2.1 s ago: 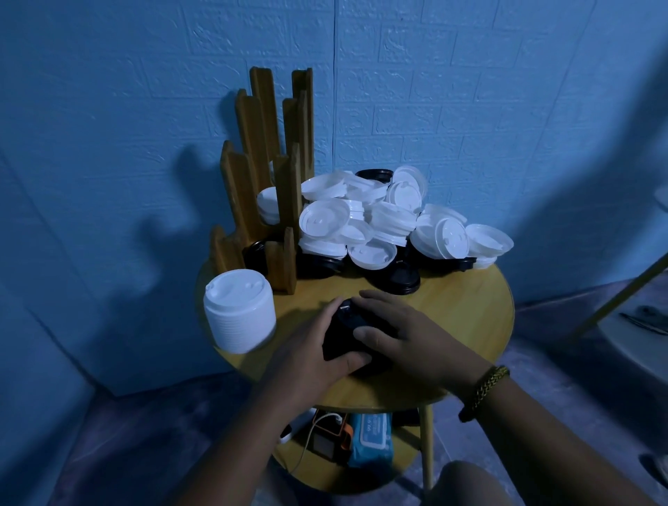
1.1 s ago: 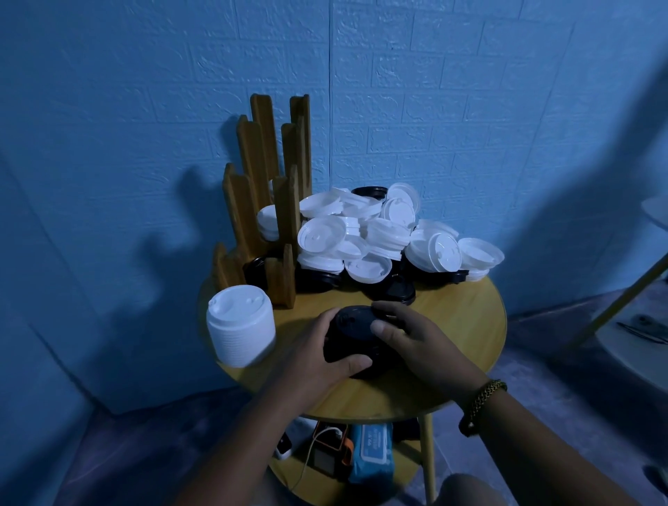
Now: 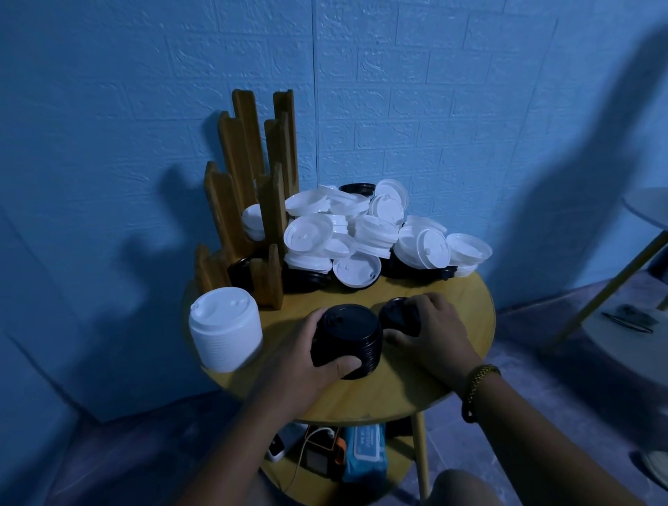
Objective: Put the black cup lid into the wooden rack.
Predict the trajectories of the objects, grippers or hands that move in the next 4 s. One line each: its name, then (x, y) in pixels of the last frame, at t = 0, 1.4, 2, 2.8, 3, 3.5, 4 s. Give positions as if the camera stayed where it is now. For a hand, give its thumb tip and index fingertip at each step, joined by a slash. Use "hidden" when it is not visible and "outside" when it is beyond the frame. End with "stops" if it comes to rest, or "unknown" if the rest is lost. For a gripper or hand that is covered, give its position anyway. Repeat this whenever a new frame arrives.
black cup lid: (400, 316) (348, 328) (345, 323) (350, 317) stops
left hand: (360, 358)/(332, 304) (358, 359)/(330, 301) (360, 360)/(331, 300) (333, 317)/(334, 299) (329, 317)/(333, 302) (333, 318)/(333, 296) (331, 324)/(329, 297)
right hand: (385, 331)/(405, 302) (336, 348)/(338, 307) (355, 330)/(344, 304) (356, 342)/(365, 296) (360, 334)/(365, 296) (349, 364)/(367, 296) (348, 375)/(367, 294)

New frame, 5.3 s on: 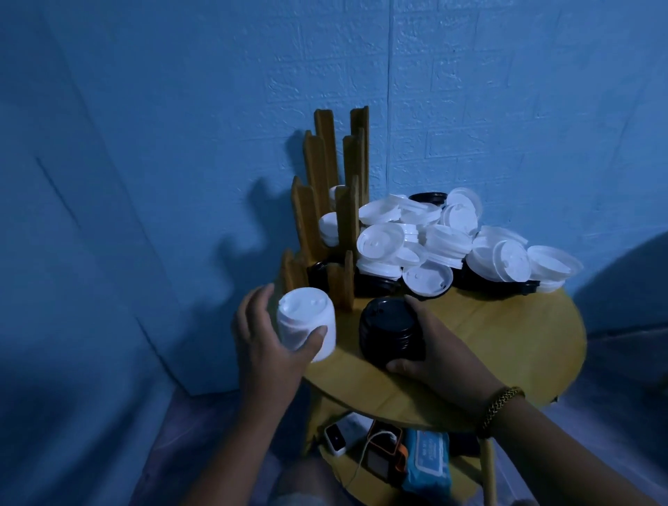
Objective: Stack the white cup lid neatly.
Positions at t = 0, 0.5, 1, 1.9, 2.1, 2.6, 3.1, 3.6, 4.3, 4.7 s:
stack of black cup lids: (391, 332) (362, 327) (371, 326) (336, 329) (321, 327) (319, 317) stops
stack of white cup lids: (307, 323) (305, 323) (309, 323) (274, 312) (261, 323) (305, 353) (429, 334) (419, 324) stops
white cup lid: (380, 241) (380, 241) (380, 241) (380, 241) (380, 241) (380, 241) (380, 241) (380, 241) (387, 236) (445, 272)
left hand: (327, 329)/(270, 288) (321, 358)/(267, 297) (328, 360)/(277, 298) (286, 351)/(253, 305) (274, 364)/(242, 317) (319, 405)/(285, 342) (436, 382)/(403, 315) (433, 362)/(395, 291) (426, 332)/(396, 287) (430, 336)/(402, 292)
right hand: (387, 367)/(404, 291) (357, 363)/(377, 288) (366, 361)/(386, 288) (331, 363)/(353, 289) (316, 356)/(345, 286) (331, 392)/(343, 315) (429, 371)/(443, 310) (445, 314)/(450, 276) (413, 239)/(415, 255) (472, 278)/(480, 275)

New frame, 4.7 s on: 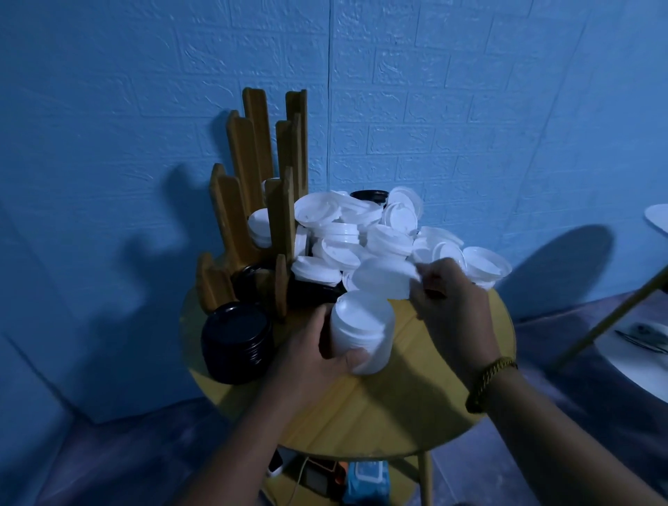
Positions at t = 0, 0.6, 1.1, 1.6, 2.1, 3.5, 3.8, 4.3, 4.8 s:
stack of white cup lids: (362, 332) (356, 301) (359, 348) (356, 333) (355, 333) (354, 333) (354, 333) (353, 336) (365, 328)
white cup lid: (385, 279) (345, 335) (366, 308) (358, 306) (355, 306) (355, 309) (356, 308) (352, 313) hidden
left hand: (369, 351)/(340, 300) (344, 354)/(337, 321) (359, 352)/(337, 306) (361, 346)/(331, 299) (363, 347)/(334, 297) (367, 349)/(335, 290) (367, 352)/(334, 292) (361, 337)/(337, 288) (373, 334)/(347, 287)
right hand: (413, 285)/(420, 282) (363, 352)/(385, 335) (382, 291)/(379, 283) (340, 319)/(370, 278) (339, 331)/(339, 295) (347, 313)/(351, 294) (348, 311)/(363, 283) (368, 306)/(362, 286) (415, 293)/(416, 278)

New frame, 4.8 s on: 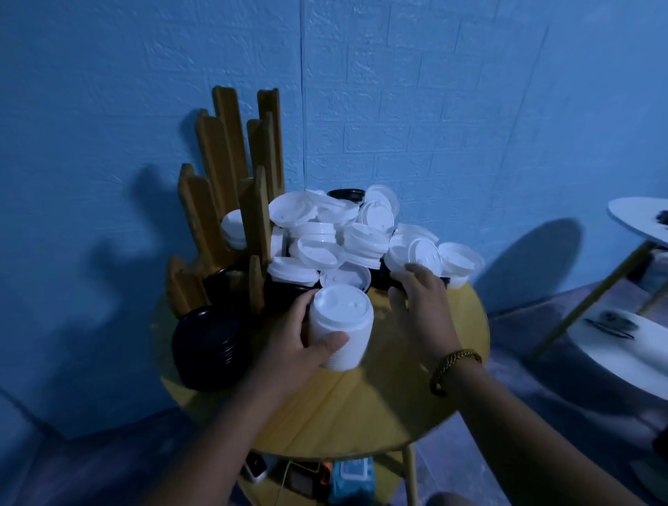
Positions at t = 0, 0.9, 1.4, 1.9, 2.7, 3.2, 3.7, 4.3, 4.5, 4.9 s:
stack of white cup lids: (341, 327) (358, 321) (357, 326) (355, 331) (348, 334) stops
white cup lid: (425, 257) (422, 254) (419, 260) (382, 281) (346, 307) hidden hidden hidden hidden hidden
white cup lid: (401, 259) (401, 259) (401, 259) (401, 259) (401, 259) (395, 280) (391, 296) (369, 284) (351, 296) (349, 307)
left hand: (349, 332)/(323, 287) (369, 332)/(335, 280) (366, 339)/(341, 286) (369, 347)/(340, 290) (368, 347)/(338, 287) (368, 349)/(341, 290) (364, 341)/(340, 291) (367, 341)/(338, 288) stops
right hand: (392, 289)/(393, 274) (402, 263)/(433, 232) (401, 271)/(426, 244) (367, 296)/(382, 254) (326, 320)/(354, 281) (374, 283)/(373, 289) (401, 306)/(392, 299) (387, 276)/(383, 261) (364, 287)/(379, 285) (348, 318)/(344, 286)

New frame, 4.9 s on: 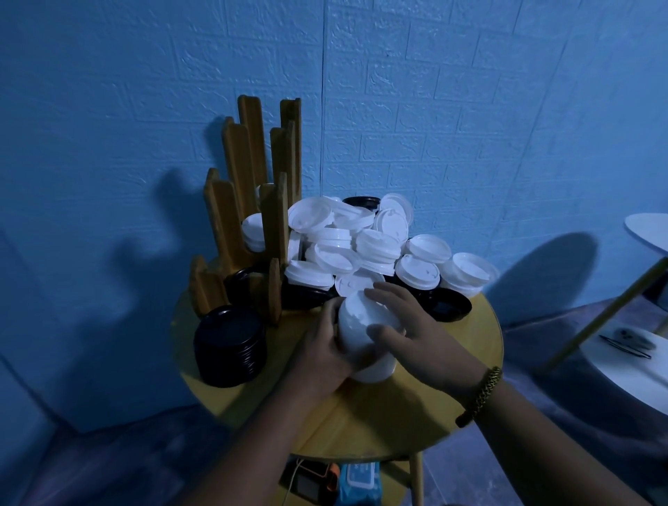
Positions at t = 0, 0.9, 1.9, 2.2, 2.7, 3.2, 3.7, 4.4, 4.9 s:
stack of white cup lids: (366, 338) (361, 337) (356, 326) (356, 326) (356, 327) (357, 327) (357, 326) (357, 326) (356, 334)
white cup lid: (378, 244) (378, 244) (375, 245) (379, 241) (383, 245) (380, 247) (381, 245) (382, 235) (360, 302)
left hand: (388, 347)/(356, 297) (376, 352)/(353, 294) (373, 346)/(338, 288) (371, 344)/(337, 288) (371, 346)/(337, 289) (373, 346)/(340, 290) (373, 345)/(338, 290) (374, 345)/(339, 289) (372, 348)/(344, 294)
right hand: (365, 322)/(362, 291) (343, 329)/(367, 284) (375, 255)/(383, 234) (374, 256)/(381, 247) (372, 264)/(386, 250) (387, 251)/(393, 241) (373, 249)/(394, 230) (378, 239)/(392, 235) (367, 328)/(360, 292)

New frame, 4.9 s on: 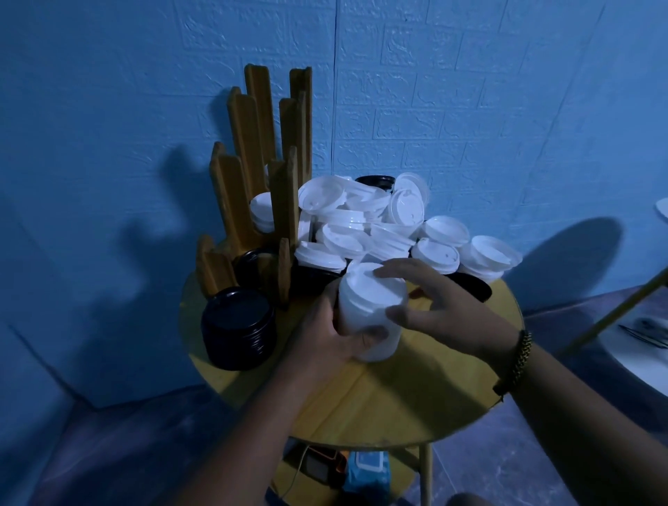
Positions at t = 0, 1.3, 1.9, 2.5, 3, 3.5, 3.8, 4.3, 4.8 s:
white cup lid: (392, 238) (391, 239) (382, 268) (375, 277) (373, 280) (373, 282) (374, 277) (371, 284) hidden
left hand: (388, 334)/(358, 276) (389, 331)/(355, 267) (384, 331)/(350, 270) (383, 330)/(350, 270) (380, 330)/(345, 269) (381, 332)/(345, 269) (382, 332)/(349, 269) (375, 332)/(345, 267) (383, 323)/(350, 267)
right hand: (382, 312)/(375, 274) (405, 230)/(396, 228) (407, 265)/(391, 249) (364, 288)/(382, 264) (355, 298)/(390, 250) (347, 297)/(377, 257) (348, 308)/(368, 261) (351, 306)/(373, 260) (404, 250)/(392, 247)

